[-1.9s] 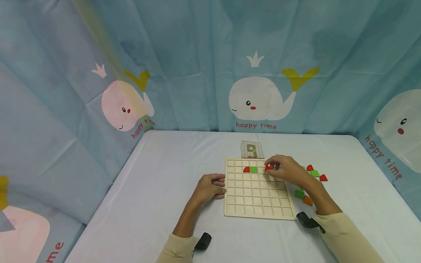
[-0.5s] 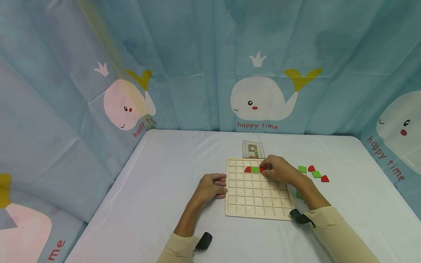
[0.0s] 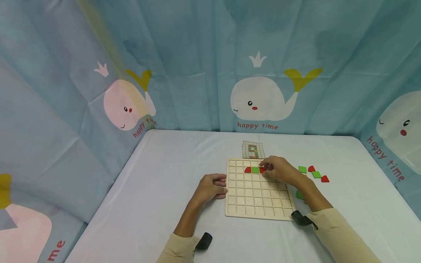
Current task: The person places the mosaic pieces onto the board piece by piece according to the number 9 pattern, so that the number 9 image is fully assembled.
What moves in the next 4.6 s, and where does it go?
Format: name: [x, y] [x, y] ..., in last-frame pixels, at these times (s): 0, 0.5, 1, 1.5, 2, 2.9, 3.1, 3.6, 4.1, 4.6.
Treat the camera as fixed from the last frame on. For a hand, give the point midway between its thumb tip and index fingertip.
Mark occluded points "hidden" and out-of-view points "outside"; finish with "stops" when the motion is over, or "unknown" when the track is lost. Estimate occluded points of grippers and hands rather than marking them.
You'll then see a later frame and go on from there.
right hand: [258, 171] [263, 172] [271, 172] [284, 175] [294, 182] [300, 191] [301, 191] [302, 188] stops

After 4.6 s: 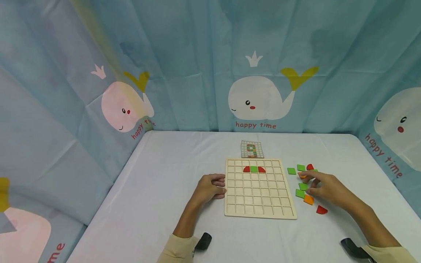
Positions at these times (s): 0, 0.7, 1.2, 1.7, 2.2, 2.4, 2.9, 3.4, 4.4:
green square mosaic piece: [303, 186] [304, 186] [299, 181] [289, 178] [277, 173] [271, 172] [262, 171] [254, 171] [248, 175]
right hand: [300, 186] [301, 183] [297, 179] [287, 176] [275, 171] [270, 170] [259, 169] [251, 169] [243, 174]

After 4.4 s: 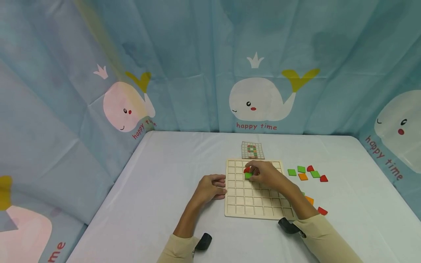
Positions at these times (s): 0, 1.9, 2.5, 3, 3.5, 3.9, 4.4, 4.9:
right hand: [243, 175] [261, 173] [284, 173] [294, 181] [296, 190] stops

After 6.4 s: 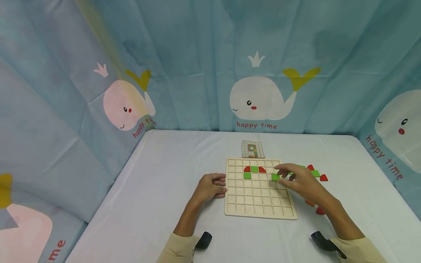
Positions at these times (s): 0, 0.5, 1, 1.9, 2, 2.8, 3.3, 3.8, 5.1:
green square mosaic piece: [276, 177] [269, 175] [265, 174] stops
right hand: [274, 176] [267, 174] [263, 172] [260, 175] [260, 175] [262, 175] [270, 175] [284, 173] [323, 176]

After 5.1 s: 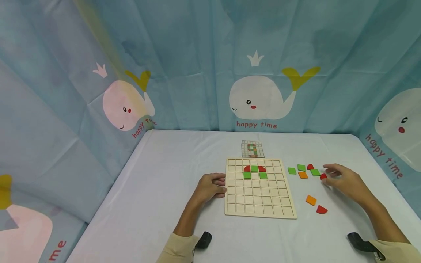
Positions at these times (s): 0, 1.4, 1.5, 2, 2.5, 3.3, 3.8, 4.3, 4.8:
red quarter-circle mosaic piece: [324, 177] [324, 177] [324, 177] [324, 178] [318, 175] [292, 170] [278, 170] [265, 172] [256, 175]
right hand: [323, 175] [324, 176] [324, 176] [324, 176] [317, 173] [291, 167] [276, 166] [262, 170] [252, 172]

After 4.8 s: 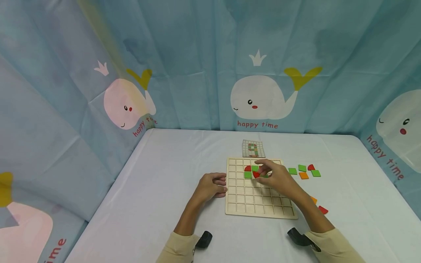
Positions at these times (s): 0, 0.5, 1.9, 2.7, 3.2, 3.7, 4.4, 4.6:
red quarter-circle mosaic piece: [257, 175] [250, 178] [248, 181] stops
right hand: [252, 172] [246, 177] [242, 182] stops

